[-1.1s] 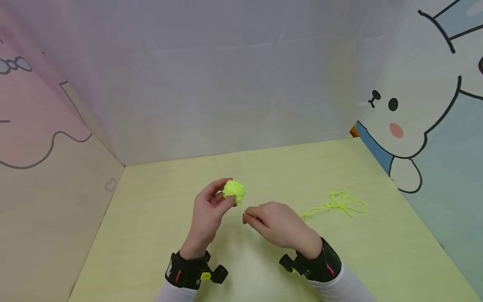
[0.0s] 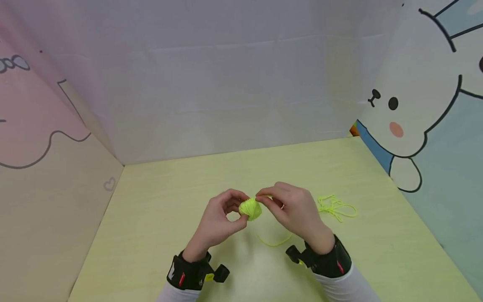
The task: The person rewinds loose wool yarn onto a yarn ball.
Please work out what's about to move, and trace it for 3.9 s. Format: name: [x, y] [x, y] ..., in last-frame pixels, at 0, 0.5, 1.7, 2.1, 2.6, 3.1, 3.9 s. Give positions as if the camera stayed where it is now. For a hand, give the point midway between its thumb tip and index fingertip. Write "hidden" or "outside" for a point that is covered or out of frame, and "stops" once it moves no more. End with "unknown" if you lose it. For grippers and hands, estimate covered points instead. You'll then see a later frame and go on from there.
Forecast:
neon yellow yarn ball: [250, 209] [250, 216] [237, 195] [249, 210] [248, 217] [239, 197] [243, 198]
left hand: [248, 209] [247, 216] [234, 195] [244, 210] [244, 215] [235, 198] [239, 199]
right hand: [257, 200] [252, 205] [252, 212] [256, 202] [249, 204] [243, 217] [250, 208]

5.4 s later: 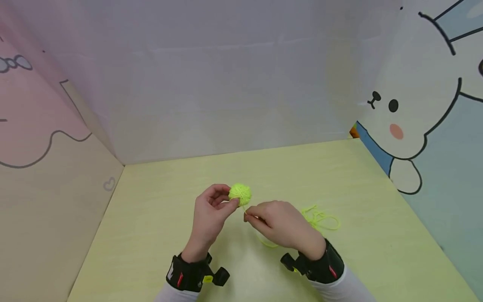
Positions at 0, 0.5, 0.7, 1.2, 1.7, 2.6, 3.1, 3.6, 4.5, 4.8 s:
neon yellow yarn ball: [240, 195] [241, 194] [246, 198] [255, 214] [238, 194] [250, 199] [258, 215] [230, 187] [248, 199] [255, 211]
left hand: [234, 196] [236, 197] [241, 201] [248, 215] [233, 195] [246, 203] [251, 215] [226, 190] [243, 200] [250, 213]
right hand: [246, 221] [252, 218] [253, 212] [256, 200] [249, 217] [255, 212] [258, 197] [253, 215] [258, 208] [262, 196]

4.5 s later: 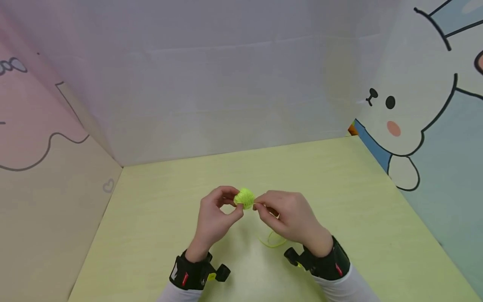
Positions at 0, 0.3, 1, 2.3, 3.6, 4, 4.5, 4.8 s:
neon yellow yarn ball: [244, 199] [252, 210] [234, 196] [250, 216] [232, 195] [237, 194] [251, 210] [254, 218]
left hand: [240, 200] [247, 212] [228, 197] [245, 217] [227, 196] [231, 196] [247, 212] [248, 220]
right hand: [254, 207] [258, 196] [246, 218] [256, 196] [244, 227] [250, 224] [257, 207] [257, 204]

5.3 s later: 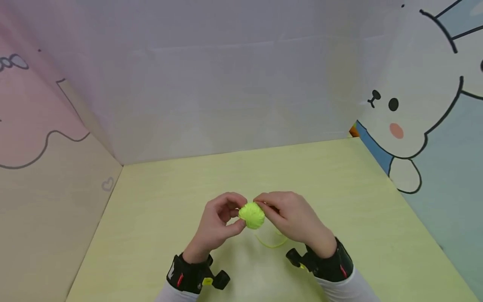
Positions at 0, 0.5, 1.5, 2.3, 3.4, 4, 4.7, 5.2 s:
neon yellow yarn ball: [252, 215] [237, 190] [250, 211] [236, 192] [252, 213] [240, 199] [235, 189] [255, 208]
left hand: [245, 213] [231, 193] [244, 211] [230, 194] [251, 210] [239, 196] [233, 190] [250, 211]
right hand: [254, 207] [246, 224] [256, 198] [246, 222] [250, 207] [251, 200] [248, 215] [256, 199]

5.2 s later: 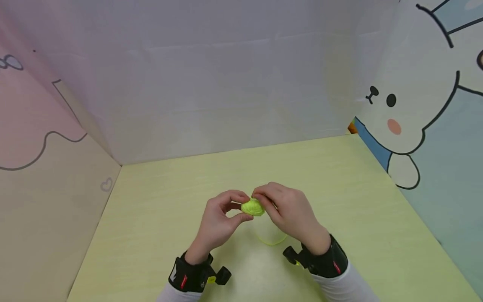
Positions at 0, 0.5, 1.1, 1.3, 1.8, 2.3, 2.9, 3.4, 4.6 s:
neon yellow yarn ball: [253, 207] [243, 197] [233, 189] [235, 193] [248, 210] [239, 202] [230, 186] [247, 200] [238, 191]
left hand: [249, 210] [239, 200] [229, 191] [232, 195] [244, 213] [234, 204] [226, 188] [245, 201] [234, 193]
right hand: [254, 198] [251, 205] [247, 222] [247, 219] [251, 201] [247, 203] [240, 227] [255, 199] [250, 223]

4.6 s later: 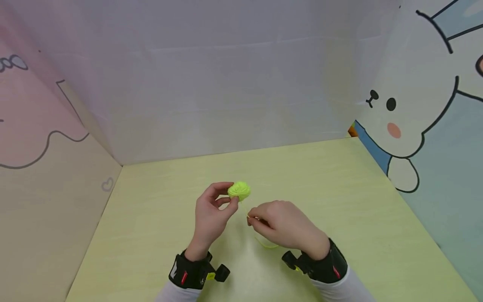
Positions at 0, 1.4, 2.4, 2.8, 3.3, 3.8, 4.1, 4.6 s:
neon yellow yarn ball: [239, 190] [228, 187] [249, 216] [229, 195] [236, 196] [244, 209] [245, 215] [230, 192]
left hand: [235, 193] [223, 188] [243, 217] [225, 195] [231, 197] [240, 209] [240, 212] [227, 194]
right hand: [251, 223] [242, 227] [254, 202] [241, 227] [248, 217] [252, 206] [250, 207] [240, 230]

